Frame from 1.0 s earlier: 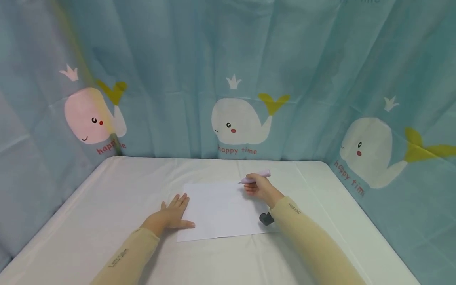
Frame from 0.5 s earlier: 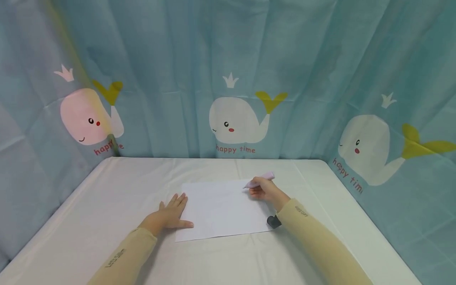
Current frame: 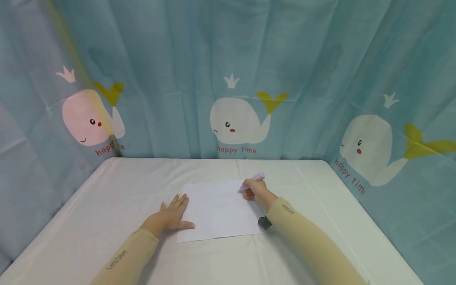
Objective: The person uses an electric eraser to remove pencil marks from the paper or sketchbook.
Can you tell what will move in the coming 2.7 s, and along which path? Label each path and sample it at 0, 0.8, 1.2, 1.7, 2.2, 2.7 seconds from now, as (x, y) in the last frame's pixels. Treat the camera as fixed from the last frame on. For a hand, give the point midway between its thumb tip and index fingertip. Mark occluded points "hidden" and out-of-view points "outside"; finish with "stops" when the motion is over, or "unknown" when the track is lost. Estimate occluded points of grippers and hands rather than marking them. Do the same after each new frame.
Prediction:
light purple electric eraser: (252, 182) (248, 181) (246, 181) (261, 180) (264, 183) (275, 184)
right hand: (239, 187) (235, 186) (233, 188) (248, 184) (252, 188) (260, 188)

